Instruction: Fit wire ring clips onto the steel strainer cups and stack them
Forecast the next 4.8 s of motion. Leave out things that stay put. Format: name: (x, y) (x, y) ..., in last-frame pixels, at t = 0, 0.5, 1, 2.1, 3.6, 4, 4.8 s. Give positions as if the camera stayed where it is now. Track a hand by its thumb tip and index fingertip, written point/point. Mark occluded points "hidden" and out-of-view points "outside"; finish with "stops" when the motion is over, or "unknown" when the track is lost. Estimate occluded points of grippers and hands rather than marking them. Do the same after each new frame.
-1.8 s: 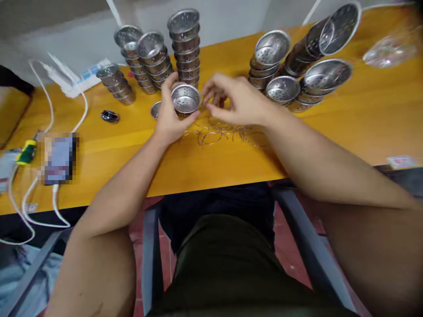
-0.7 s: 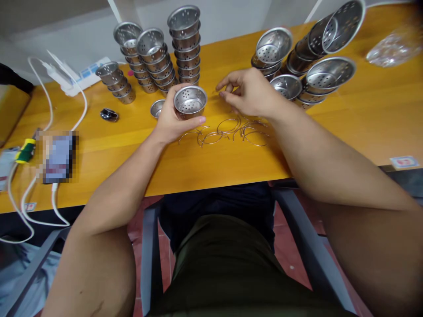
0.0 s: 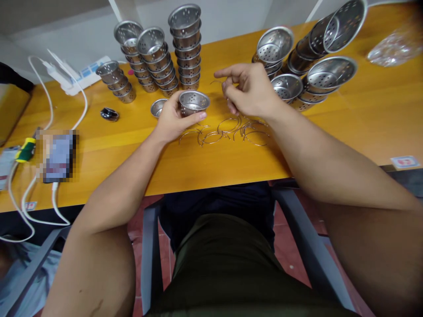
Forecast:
perforated steel strainer cup: (194, 104) (197, 107) (200, 109) (200, 112) (191, 102) (187, 101) (198, 98)
thin wire ring clip: (219, 85) (206, 96) (203, 102) (202, 107) (203, 96) (197, 97) hidden
left hand: (200, 123)/(195, 95) (204, 128)/(197, 95) (210, 132)/(201, 96) (212, 129)/(200, 103) (204, 116)/(189, 85) (202, 111)/(188, 84) (207, 122)/(194, 79)
right hand: (219, 94)/(210, 77) (201, 104)/(199, 98) (198, 101)/(197, 97) (194, 99)/(194, 103) (202, 106)/(200, 92) (197, 109)/(195, 99) (194, 118)/(193, 79)

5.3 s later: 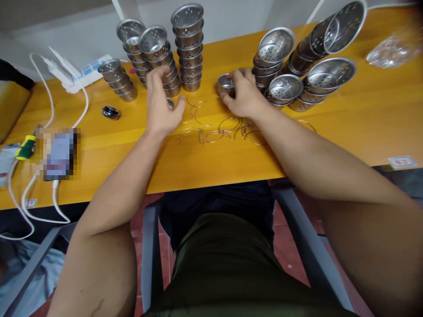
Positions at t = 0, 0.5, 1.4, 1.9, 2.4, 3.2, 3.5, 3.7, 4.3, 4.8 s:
perforated steel strainer cup: (227, 85) (234, 76) stops
perforated steel strainer cup: (168, 105) (166, 105) (179, 103) (180, 103) (185, 103) (188, 101) (188, 101) (191, 100) (187, 97) (191, 101)
thin wire ring clip: hidden hidden hidden hidden hidden hidden hidden (226, 110) (224, 97) (214, 91)
left hand: (184, 96)/(168, 68) (176, 111)/(163, 92) (182, 119)/(177, 93) (184, 118)/(179, 94) (191, 121)/(184, 84) (196, 121)/(186, 80) (197, 121)/(186, 80) (200, 121)/(187, 76) (199, 116)/(184, 78) (200, 123)/(192, 88)
right hand: (214, 94)/(221, 80) (209, 102)/(204, 93) unknown

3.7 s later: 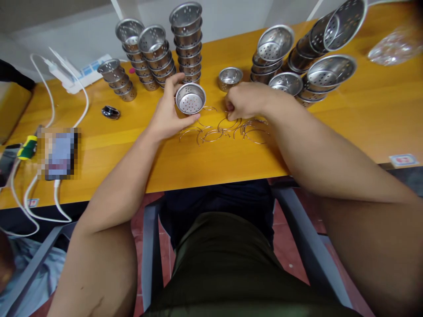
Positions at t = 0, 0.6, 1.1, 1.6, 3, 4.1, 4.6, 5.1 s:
perforated steel strainer cup: (190, 100) (187, 96) (191, 101) (192, 101) (201, 106) (193, 106) (193, 104) (192, 102)
thin wire ring clip: (226, 109) (225, 96) (214, 90) (204, 90) (208, 98) (204, 105) (208, 100) hidden
left hand: (200, 120)/(187, 75) (199, 115)/(184, 78) (200, 122)/(192, 87) (206, 121)/(191, 86) (213, 127)/(201, 93) (206, 123)/(198, 94) (205, 120)/(196, 92) (206, 121)/(191, 87)
right hand: (231, 117)/(230, 113) (231, 97)/(222, 95) (215, 83)/(213, 92) (199, 96)/(204, 95) (196, 93)/(202, 94) (200, 119)/(205, 108) (197, 119)/(200, 103) (191, 127)/(190, 113)

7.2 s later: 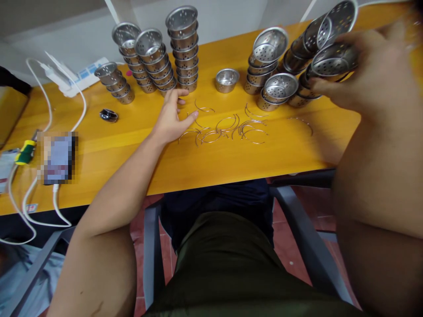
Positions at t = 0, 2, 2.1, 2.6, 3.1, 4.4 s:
left hand: (199, 116)/(188, 96) (200, 120)/(190, 99) (199, 119)/(189, 98) (195, 117)/(186, 97) (193, 111)/(179, 86) (188, 102)/(171, 81)

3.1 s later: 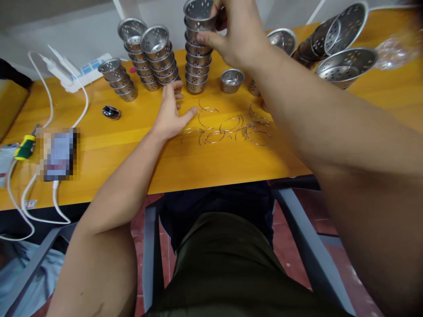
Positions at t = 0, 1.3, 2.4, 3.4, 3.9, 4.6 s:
stack of steel strainer cups: (199, 46) hidden (196, 63) stops
perforated steel strainer cup: hidden (176, 85) (185, 93) (204, 102) (217, 89) (211, 95)
perforated steel strainer cup: hidden (175, 97) (181, 104) (191, 111) (167, 97) (164, 96)
perforated steel strainer cup: hidden (176, 107) hidden hidden (168, 113) (167, 112)
left hand: (196, 111)/(183, 85) (193, 101)/(176, 80) (202, 109)/(186, 89) (205, 132)/(204, 89) (178, 105)/(168, 83) (174, 105)/(164, 83)

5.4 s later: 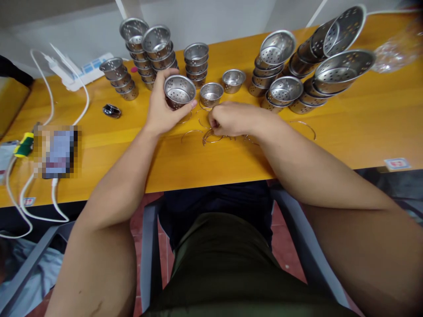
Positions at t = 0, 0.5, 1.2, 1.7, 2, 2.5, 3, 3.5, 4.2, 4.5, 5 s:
perforated steel strainer cup: (179, 91) (180, 89) (178, 87) (181, 90) (188, 92) (195, 99) (196, 101) (190, 100) (190, 101) (188, 96) (196, 84)
perforated steel strainer cup: (174, 104) (174, 104) (172, 103) (169, 103) (166, 103) (162, 104) stops
thin wire ring clip: (206, 121) (201, 115) (200, 112) (206, 90) (205, 82) (204, 88) (201, 94) (201, 102) (200, 103) (208, 93) hidden
left hand: (193, 106)/(179, 69) (192, 109)/(172, 68) (184, 106)/(176, 66) (194, 113)/(177, 77) (193, 116)/(185, 83) (198, 125)/(193, 87) (208, 129)/(197, 86) (202, 118)/(195, 94) (201, 119)/(194, 89) (199, 115)/(188, 83) (201, 119)/(185, 73)
right hand: (209, 134)/(216, 132) (206, 122)/(199, 116) (197, 116)/(196, 113) (199, 88)/(206, 97) (202, 81)/(203, 79) (197, 88)/(198, 92) (194, 95)/(197, 94) (196, 109)/(201, 104) (191, 110)/(201, 105) (189, 103)/(195, 90) (191, 105)/(194, 92)

